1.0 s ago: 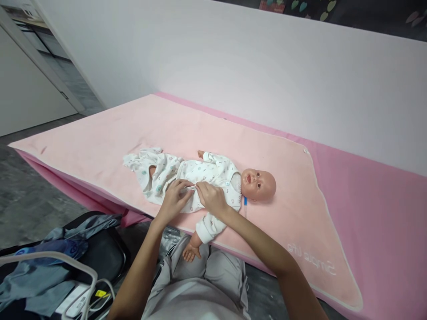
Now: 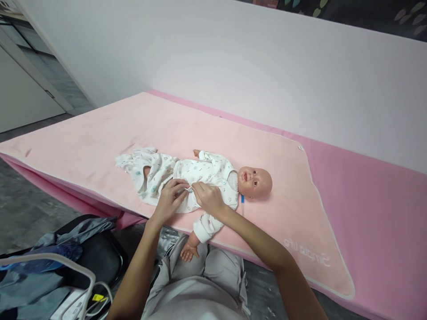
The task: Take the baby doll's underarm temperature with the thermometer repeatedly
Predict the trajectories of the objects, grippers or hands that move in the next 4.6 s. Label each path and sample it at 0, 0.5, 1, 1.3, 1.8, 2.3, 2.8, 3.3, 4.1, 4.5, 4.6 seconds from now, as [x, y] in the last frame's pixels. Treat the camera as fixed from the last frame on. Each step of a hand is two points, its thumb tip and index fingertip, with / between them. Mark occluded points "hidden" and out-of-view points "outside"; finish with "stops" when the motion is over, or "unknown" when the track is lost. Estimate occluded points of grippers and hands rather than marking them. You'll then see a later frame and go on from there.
glass thermometer with blue end: [243, 204] [243, 204] [243, 204] [243, 204] [243, 204] [243, 204] [243, 204] [243, 204] [251, 223] [247, 216] [287, 215]
left hand: [187, 190]/[191, 189] [187, 191]/[190, 190] [186, 191]/[188, 186] [187, 189]/[188, 184] outside outside outside outside outside unknown
right hand: [194, 189]/[193, 188] [194, 189]/[193, 188] [196, 189]/[194, 189] [196, 189]/[193, 186] [198, 189]/[194, 185] [243, 196]/[237, 192] [290, 222]/[286, 215] [279, 220]/[275, 215] [263, 226]/[263, 228] [249, 213]/[245, 216] [284, 203]/[261, 208]

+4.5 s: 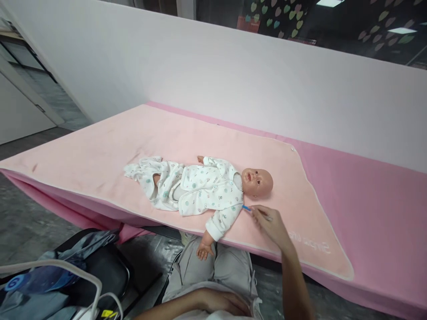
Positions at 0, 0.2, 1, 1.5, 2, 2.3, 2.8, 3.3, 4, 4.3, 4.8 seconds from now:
glass thermometer with blue end: [254, 212] [289, 205] [274, 192] [257, 215] [248, 207] [249, 206] stops
right hand: [256, 208]/[251, 212] [286, 193]/[267, 201] [260, 187]/[240, 186] [254, 212]/[253, 208] [258, 213]/[247, 203] [241, 186]/[230, 180] [233, 187]/[228, 180] [232, 187]/[226, 183] [232, 187]/[227, 181] [232, 188]/[224, 184] [232, 188]/[225, 186]

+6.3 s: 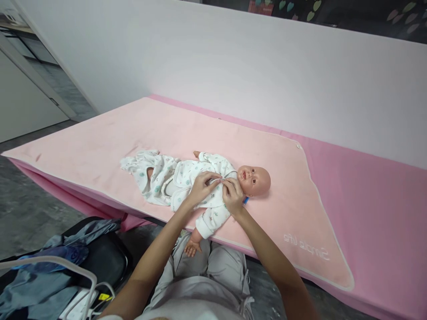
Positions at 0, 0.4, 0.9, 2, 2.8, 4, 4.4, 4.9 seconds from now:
left hand: [221, 180]/[222, 179] [220, 180]/[221, 177] [216, 185]/[219, 182] [206, 181]/[211, 179] [207, 186]/[208, 186] [190, 184]/[192, 184] [193, 189]/[194, 187] [192, 190]/[191, 188]
right hand: [226, 185]/[220, 182] [224, 185]/[220, 183] [225, 189]/[218, 188] [222, 186]/[216, 184] [221, 187]/[217, 185] [224, 187]/[218, 186] [224, 187]/[218, 186] [233, 196]/[229, 190]

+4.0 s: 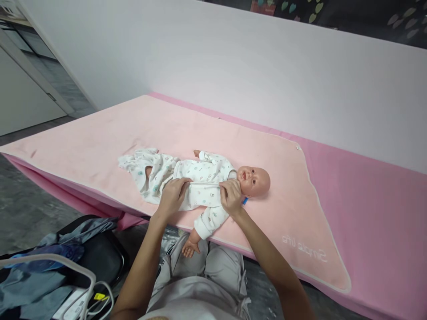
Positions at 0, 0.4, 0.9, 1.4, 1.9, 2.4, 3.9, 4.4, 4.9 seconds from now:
glass thermometer with blue end: [244, 203] [244, 203] [244, 203] [244, 203] [249, 215] hidden hidden hidden hidden
left hand: [189, 184]/[191, 184] [192, 189]/[193, 187] [191, 190]/[190, 188] [182, 184]/[186, 180] [226, 181]/[226, 175] [210, 167]/[214, 170] [216, 156]/[209, 157] unknown
right hand: [223, 187]/[218, 187] [223, 188]/[218, 186] [232, 197]/[229, 191] [232, 225]/[233, 219] [258, 227]/[257, 224] [225, 174]/[217, 172] [245, 173]/[246, 169] [254, 162]/[254, 163] [253, 163]/[251, 165]

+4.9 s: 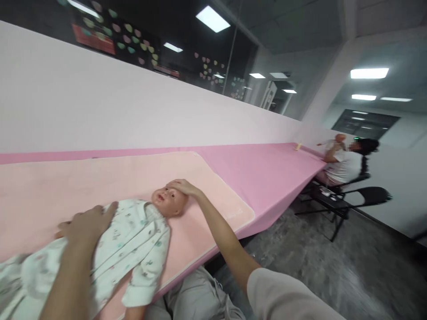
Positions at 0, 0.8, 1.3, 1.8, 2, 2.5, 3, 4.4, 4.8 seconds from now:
left hand: [125, 202]/[119, 206] [116, 206]/[109, 217] [116, 206]/[107, 218] [114, 207]/[107, 212] [121, 205]/[120, 198] [129, 209]/[129, 206] [123, 208]/[124, 205] [95, 207]/[98, 212] [101, 207]/[104, 211]
right hand: [167, 185]/[165, 188] [163, 189]/[163, 192] [171, 175]/[167, 174] [163, 184]/[161, 193] [170, 179]/[170, 182] [128, 218]/[131, 221] [141, 209]/[140, 212] [147, 179]/[151, 192] [146, 179]/[158, 191]

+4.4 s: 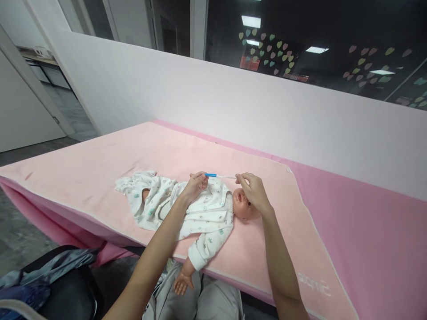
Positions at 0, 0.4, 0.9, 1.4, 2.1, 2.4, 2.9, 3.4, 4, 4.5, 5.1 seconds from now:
glass thermometer with blue end: [221, 176] [222, 178] [226, 179] [272, 189] [249, 231] stops
left hand: [206, 176]/[205, 179] [208, 177]/[208, 180] [211, 180]/[210, 182] [224, 201]/[225, 198] [223, 202]/[224, 202] [222, 202]/[224, 201] [223, 201]/[224, 200] [221, 203]/[223, 202] [221, 205]/[223, 203] [220, 204]/[223, 204] [220, 211]/[224, 207]
right hand: [239, 175]/[237, 186] [239, 174]/[241, 189] [241, 173]/[243, 188] [290, 192]/[288, 196] [246, 243]/[242, 246] [233, 227]/[230, 225] [225, 220]/[217, 212] [221, 209]/[217, 209] [222, 211]/[220, 211] [223, 210]/[220, 209] [223, 210]/[220, 208]

